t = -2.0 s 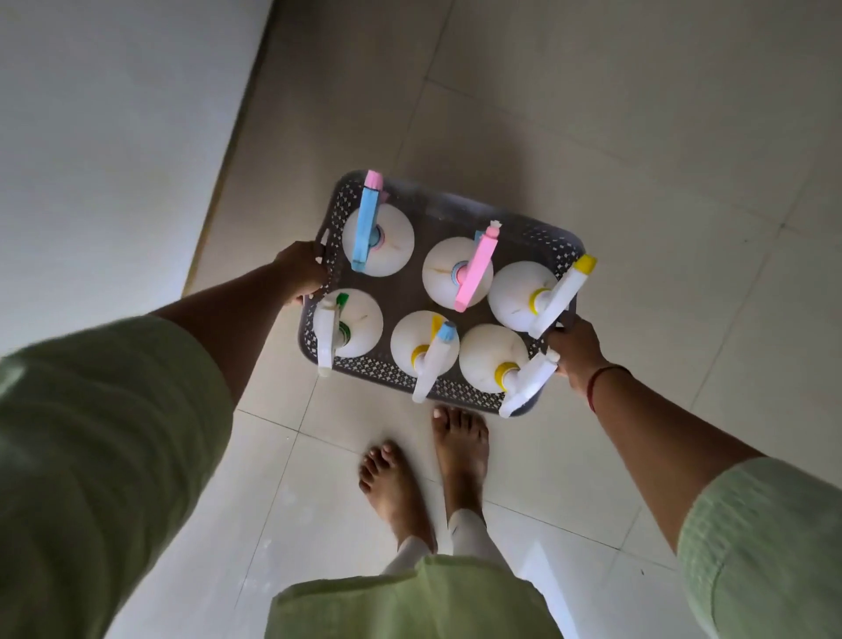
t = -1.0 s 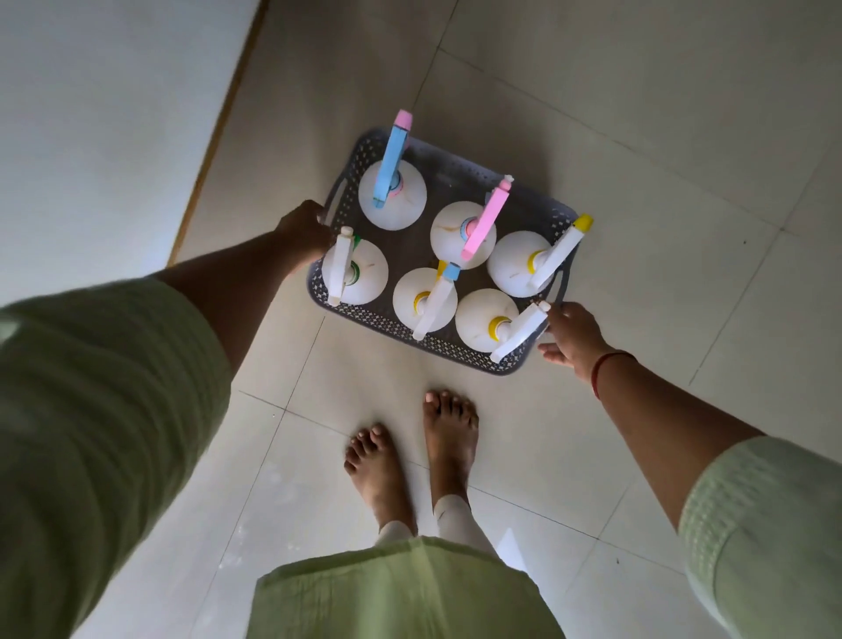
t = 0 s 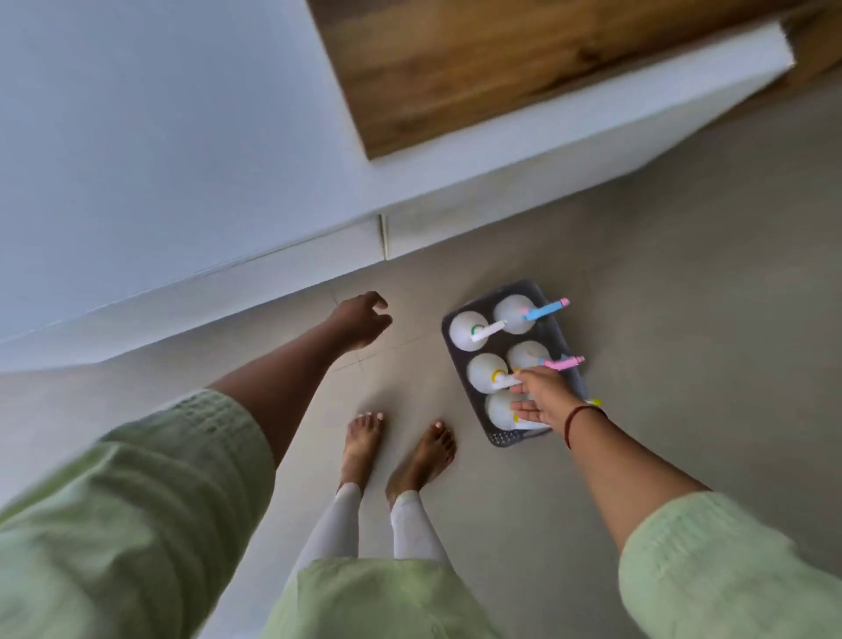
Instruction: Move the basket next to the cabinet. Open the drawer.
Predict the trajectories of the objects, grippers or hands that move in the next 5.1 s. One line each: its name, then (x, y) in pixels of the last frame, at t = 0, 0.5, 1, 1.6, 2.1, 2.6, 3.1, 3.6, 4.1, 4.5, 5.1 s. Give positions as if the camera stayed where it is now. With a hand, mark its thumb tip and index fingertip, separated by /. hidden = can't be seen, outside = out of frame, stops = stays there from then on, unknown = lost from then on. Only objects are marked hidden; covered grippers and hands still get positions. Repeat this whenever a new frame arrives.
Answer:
white cabinet drawer: (224, 292) (224, 292) (224, 292) (226, 261) (265, 273) (262, 335) (254, 346) (240, 350) (240, 366) (230, 391) (328, 398)
left hand: (387, 316)/(381, 306) (242, 385)/(245, 378) (177, 387)/(193, 390) (277, 422)/(280, 413) (281, 451)/(277, 444) (303, 477)/(299, 466) (298, 486)/(291, 466) (278, 511)/(272, 480) (292, 507)/(288, 479) (310, 497)/(300, 470) (550, 314)/(534, 268)
right hand: (516, 375)/(511, 376) (370, 357)/(374, 357) (288, 326)/(288, 336) (319, 274)/(300, 279) (316, 303)/(301, 302) (326, 466)/(330, 457) (294, 477)/(309, 468) (369, 363)/(389, 370) (361, 407)/(389, 388) (437, 396)/(479, 400) (639, 403)/(650, 409)

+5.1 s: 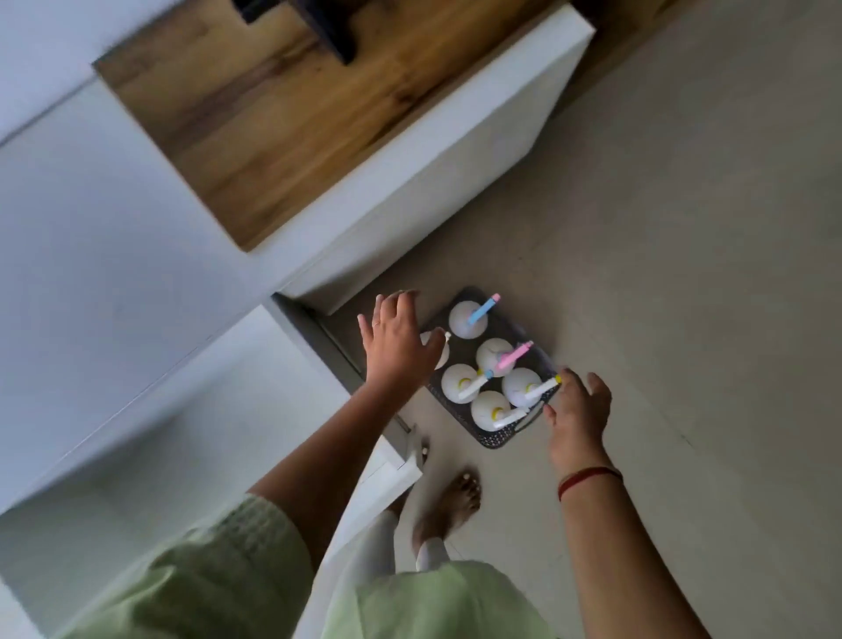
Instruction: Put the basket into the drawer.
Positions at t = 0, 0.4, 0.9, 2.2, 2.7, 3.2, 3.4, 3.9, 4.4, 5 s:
gray plastic basket of spray bottles: (484, 368) (484, 368) (484, 368) (488, 360) (503, 355) (531, 347) (496, 358) (379, 384) (209, 471) (163, 524)
left hand: (439, 326)/(414, 290) (471, 318)/(457, 292) (430, 326)/(419, 309) unknown
right hand: (559, 373)/(579, 372) (612, 410)/(613, 413) (544, 414)/(557, 418) (540, 412)/(538, 400) unknown

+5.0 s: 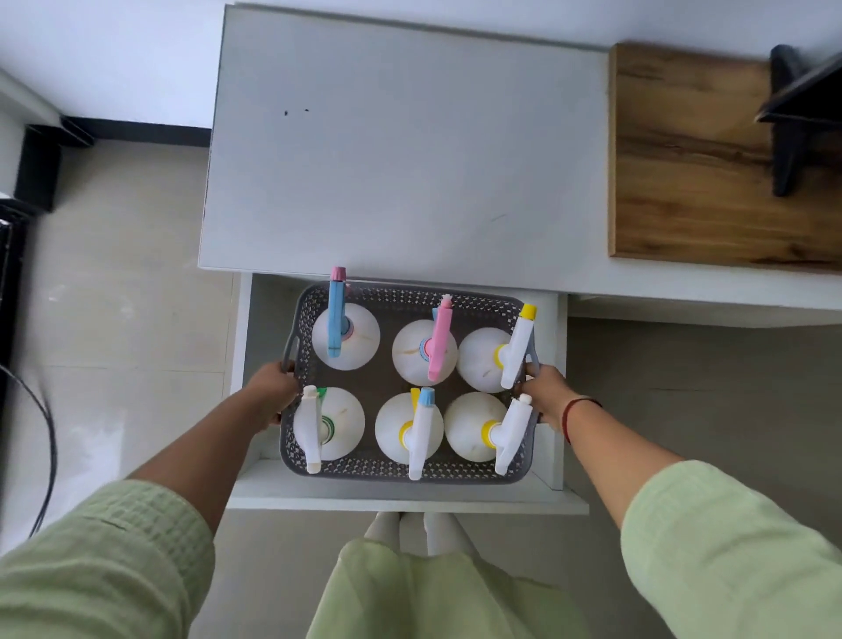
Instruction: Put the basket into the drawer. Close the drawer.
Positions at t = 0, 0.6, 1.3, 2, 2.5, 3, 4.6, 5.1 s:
gray plastic basket of spray bottles: (409, 381) (398, 375) (403, 361) (410, 371) stops
white cabinet drawer: (401, 402) (401, 402) (401, 402) (401, 402) (401, 402) (401, 402) (403, 363) (403, 337)
left hand: (299, 382)/(307, 379) (311, 383)/(312, 375) (327, 370)/(327, 357) (315, 378)/(294, 372) (319, 400)/(304, 385) (351, 489)/(313, 463) (350, 434)/(329, 428) (344, 382)/(337, 387)
right hand: (520, 390)/(509, 374) (486, 377)/(481, 371) (480, 369)/(480, 365) (495, 377)/(501, 366) (520, 398)/(516, 391) (540, 476)/(533, 458) (514, 459)/(501, 447) (531, 386)/(507, 383)

